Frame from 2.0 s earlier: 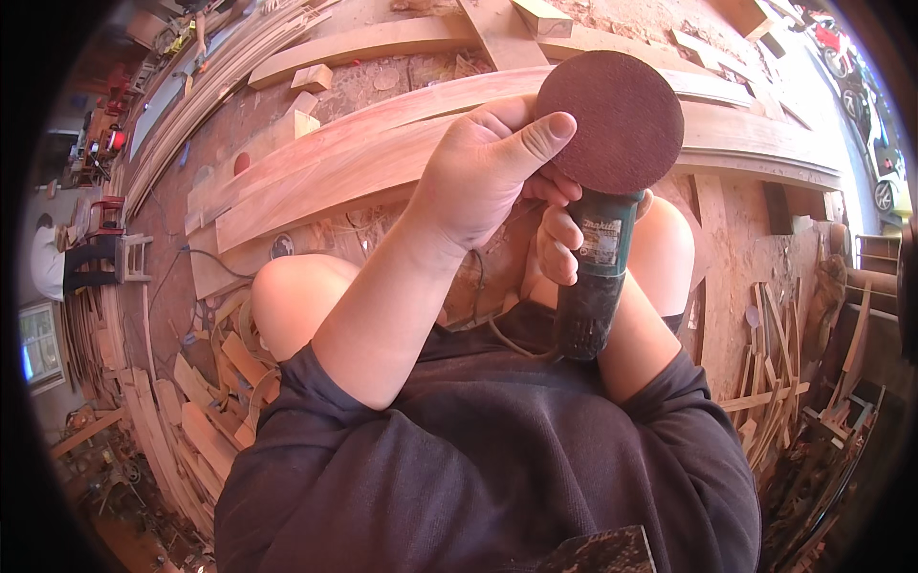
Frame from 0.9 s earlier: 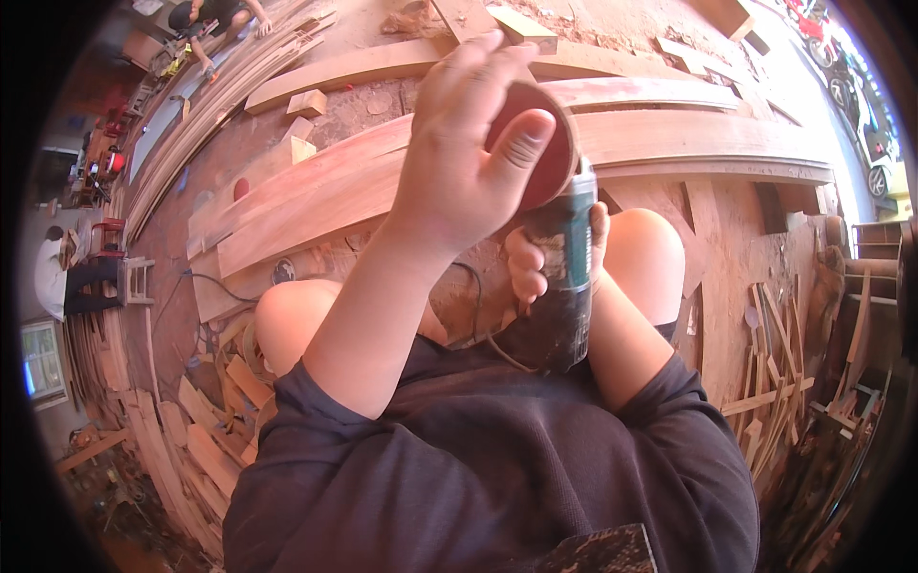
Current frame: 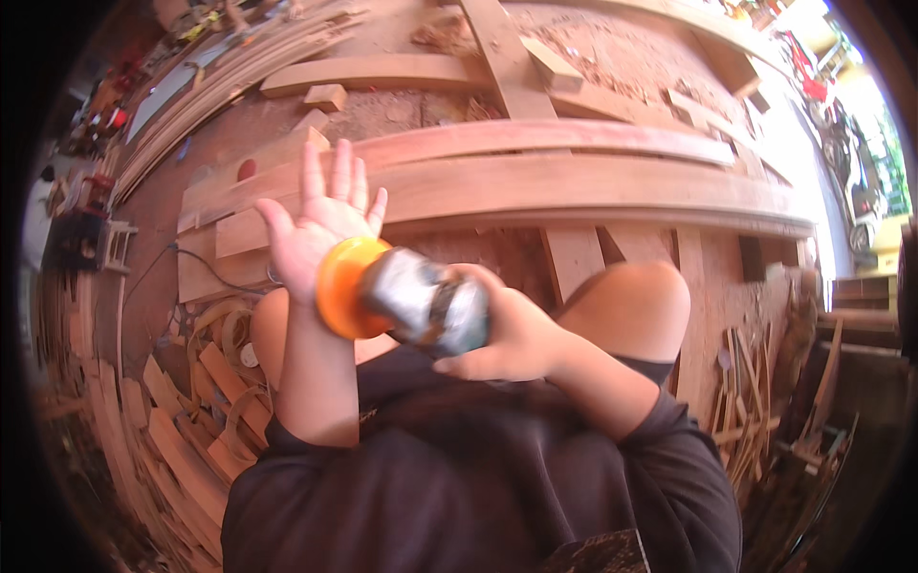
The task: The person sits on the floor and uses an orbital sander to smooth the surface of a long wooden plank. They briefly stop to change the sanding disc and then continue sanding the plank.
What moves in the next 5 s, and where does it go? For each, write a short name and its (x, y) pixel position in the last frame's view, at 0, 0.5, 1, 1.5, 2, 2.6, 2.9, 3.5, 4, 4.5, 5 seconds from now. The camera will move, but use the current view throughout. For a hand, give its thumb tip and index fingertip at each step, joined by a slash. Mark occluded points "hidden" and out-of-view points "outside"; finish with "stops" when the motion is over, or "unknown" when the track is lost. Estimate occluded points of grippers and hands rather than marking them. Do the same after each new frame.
teal angle grinder sander with orange pad: (427, 305) (392, 366) (393, 360) (417, 336) (436, 311) (533, 274) (579, 274) (641, 236) (637, 217) (656, 227) (655, 211)
round reddish-brown sanding disc: (349, 288) hidden hidden hidden hidden (467, 226) (549, 197) (658, 166) (653, 154) hidden hidden
left hand: (255, 202)/(323, 140) (343, 305)/(405, 287) (288, 248)/(359, 220) (393, 328)/(403, 272) (320, 237)/(357, 174) (443, 166)/(489, 172) (563, 160)/(553, 143) (587, 274)/(601, 254) (563, 250)/(558, 235) (388, 150)/(391, 158) (363, 182)/(358, 177)
right hand: (445, 369)/(444, 274) (419, 412)/(403, 330) (417, 403)/(417, 334) (429, 391)/(429, 304) (435, 374)/(432, 292) (526, 308)/(507, 254) (591, 281)/(556, 255) (675, 214)/(649, 199) (668, 186)/(656, 179) (684, 187)/(672, 178) (637, 190)/(646, 197)

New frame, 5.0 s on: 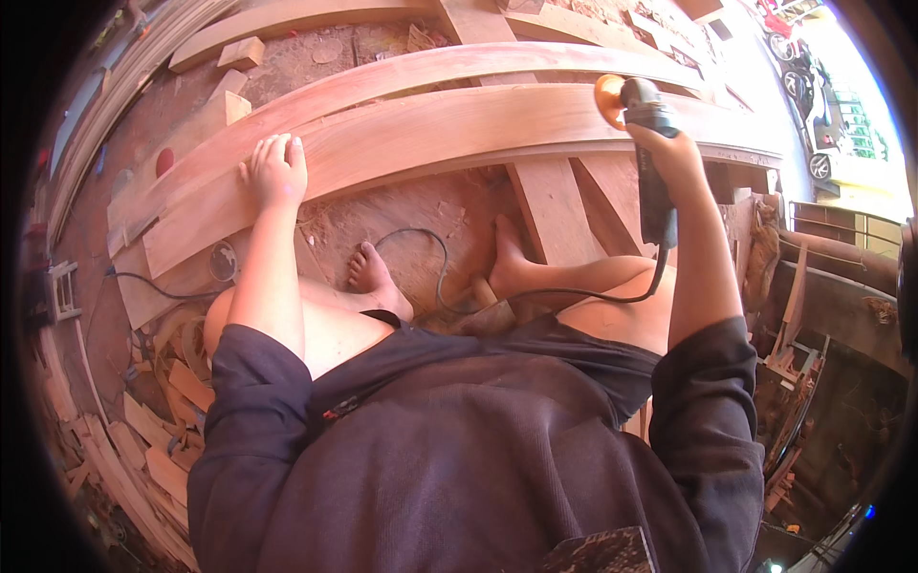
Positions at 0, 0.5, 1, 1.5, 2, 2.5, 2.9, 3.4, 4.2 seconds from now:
teal angle grinder sander with orange pad: (653, 150) (587, 140) (586, 147) (590, 139) (609, 134) (556, 133) (617, 165) (638, 169) (704, 217)
left hand: (294, 142)/(288, 137) (292, 140)/(287, 138) (280, 144)/(278, 139) (279, 143)/(277, 138) (276, 148)/(274, 140) (276, 144)/(275, 137) (266, 147)/(265, 137) (271, 138)/(259, 133) (293, 91)/(272, 77)
right hand: (635, 128)/(640, 132) (561, 132)/(581, 132) (560, 139)/(582, 142) (562, 128)/(584, 134) (579, 124)/(602, 131) (526, 128)/(558, 133) (593, 160)/(613, 160) (618, 155)/(635, 161) (732, 191)/(702, 155)

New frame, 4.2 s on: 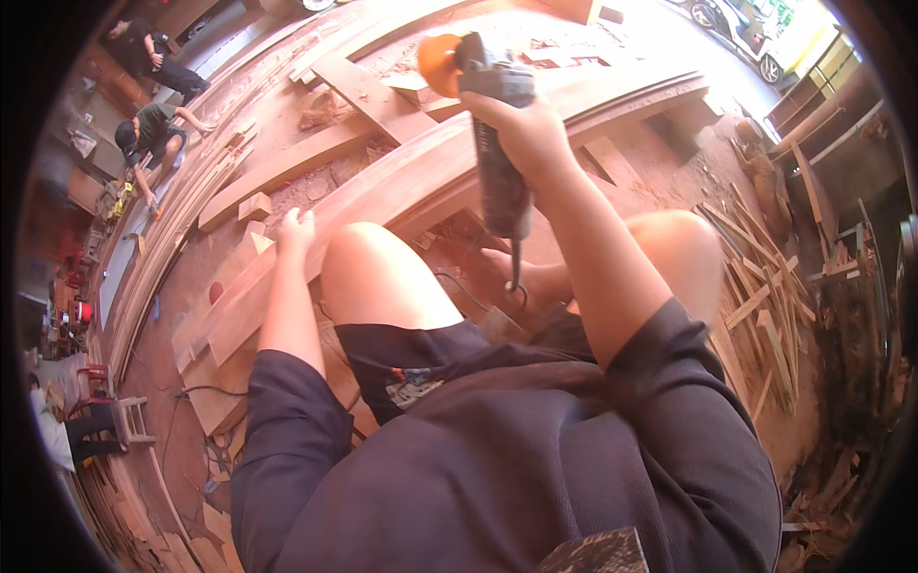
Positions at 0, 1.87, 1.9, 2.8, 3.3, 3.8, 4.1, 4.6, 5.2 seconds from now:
teal angle grinder sander with orange pad: (498, 126) (586, 147) (589, 147) (588, 135) (423, 209) (514, 157) (480, 165) (427, 190) (480, 160)
left hand: (307, 211)/(292, 207) (349, 270)/(322, 229) (349, 270)/(322, 230) (344, 262)/(319, 228) (310, 303)/(284, 258) (309, 304)/(282, 262) unknown
right hand: (470, 99)/(478, 101) (561, 146)/(579, 149) (564, 143)/(582, 147) (562, 125)/(584, 131) (408, 218)/(433, 203) (487, 157)/(512, 158) (447, 165)/(478, 163) (405, 198)/(432, 186) (444, 161)/(476, 158)

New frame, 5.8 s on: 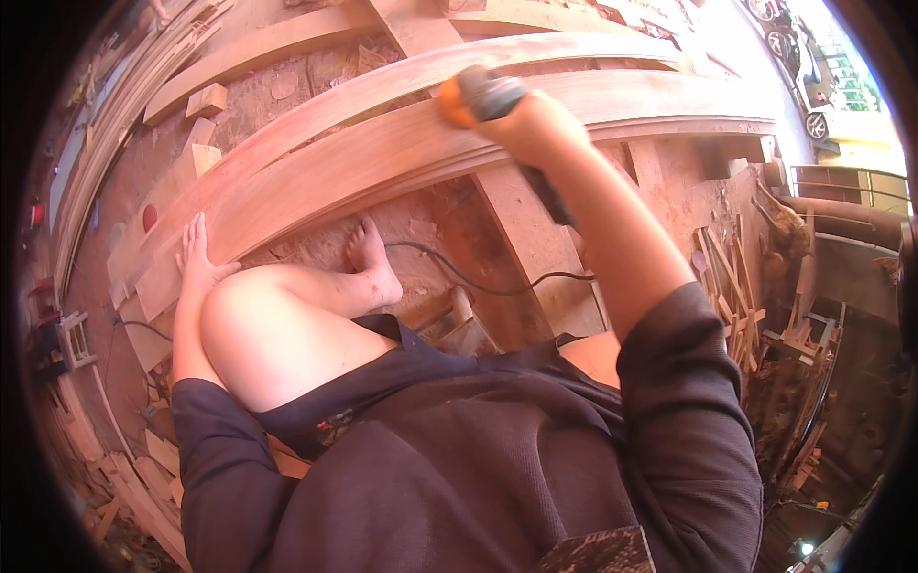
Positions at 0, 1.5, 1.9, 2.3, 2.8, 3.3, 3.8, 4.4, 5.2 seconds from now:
teal angle grinder sander with orange pad: (508, 126) (666, 169) (678, 207) (658, 206) (619, 140) (505, 148) (610, 133) (549, 124) (491, 165)
round reddish-brown sanding disc: hidden hidden (701, 128) (643, 131) hidden hidden hidden hidden hidden
long wide wooden plank: (402, 142) (402, 142) (423, 126) (370, 158) stops
left hand: (233, 268)/(200, 212) (284, 225)/(262, 174) (321, 197)/(306, 154) (229, 282)/(207, 219) (234, 270)/(209, 209) (243, 263)/(207, 211) (242, 263)/(208, 211) unknown
right hand: (471, 126)/(515, 123) (666, 136)/(660, 143) (713, 187)/(681, 170) (675, 168)/(663, 171) (588, 123)/(628, 116) (472, 154)/(525, 119) (575, 108)/(608, 109) (516, 124)/(562, 97) (466, 173)/(515, 137)

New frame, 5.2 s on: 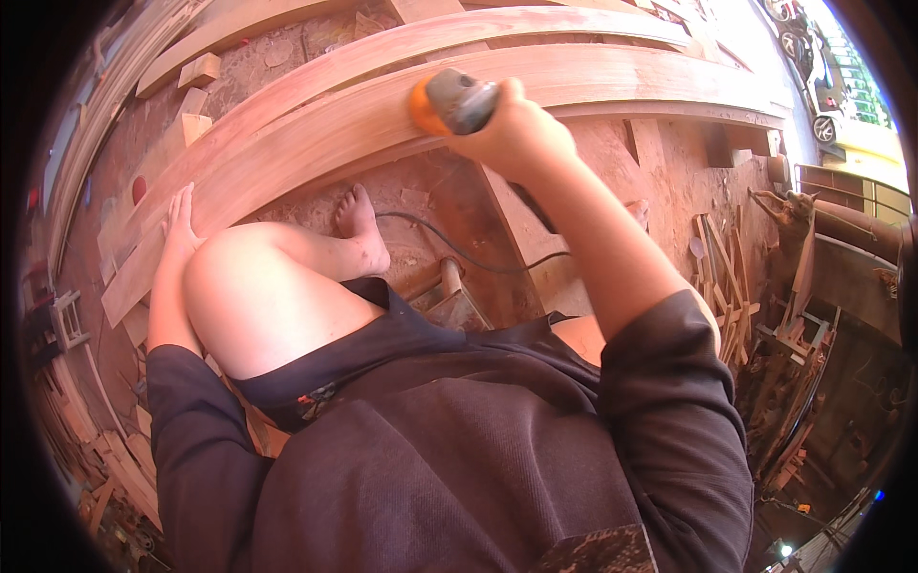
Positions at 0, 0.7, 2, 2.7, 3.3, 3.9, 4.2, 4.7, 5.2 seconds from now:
teal angle grinder sander with orange pad: (482, 132) (568, 134) (424, 130) (535, 111) (517, 100) (400, 116) (439, 115) (642, 114) (542, 98)
right hand: (454, 139)/(508, 105) (535, 118)/(596, 108) (410, 149)/(457, 110) (489, 94)/(549, 87) (464, 92)/(528, 70) (373, 140)/(430, 99) (409, 134)/(470, 97) (616, 87)/(636, 91) (524, 109)/(564, 84)

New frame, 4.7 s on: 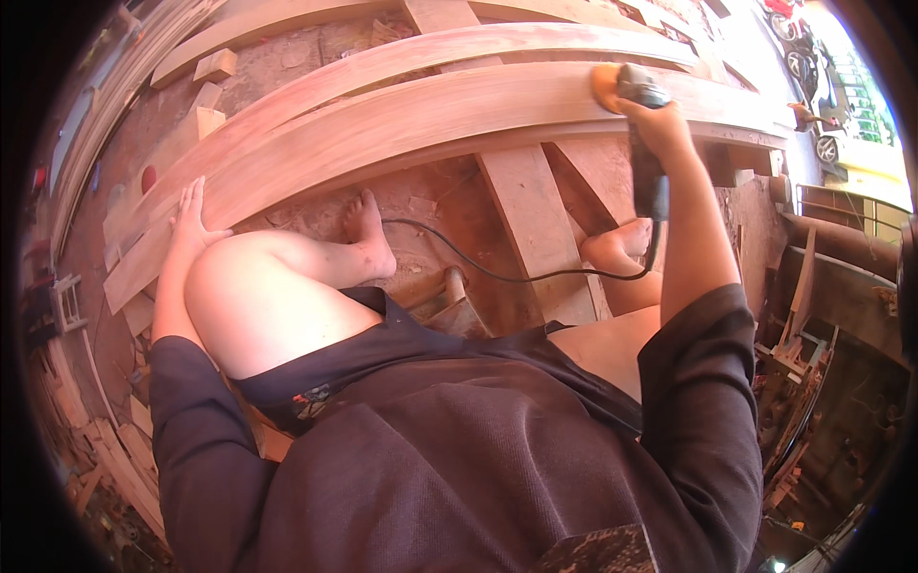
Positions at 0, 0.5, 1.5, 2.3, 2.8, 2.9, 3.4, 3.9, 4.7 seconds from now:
teal angle grinder sander with orange pad: (645, 129) (549, 111) (580, 134) (695, 233) (690, 251) (691, 253) (680, 278) (665, 253) (647, 253)
round reddish-brown sanding disc: hidden hidden hidden (731, 150) (728, 168) (732, 177) (734, 210) (719, 172) (699, 169)
right hand: (621, 102)/(641, 107) (531, 121)/(571, 99) (564, 146)/(599, 127) (745, 219)/(702, 195) (737, 253)/(697, 214) (738, 259)/(701, 215) (735, 279)/(706, 228) (727, 254)/(679, 195) (703, 245)/(662, 205)

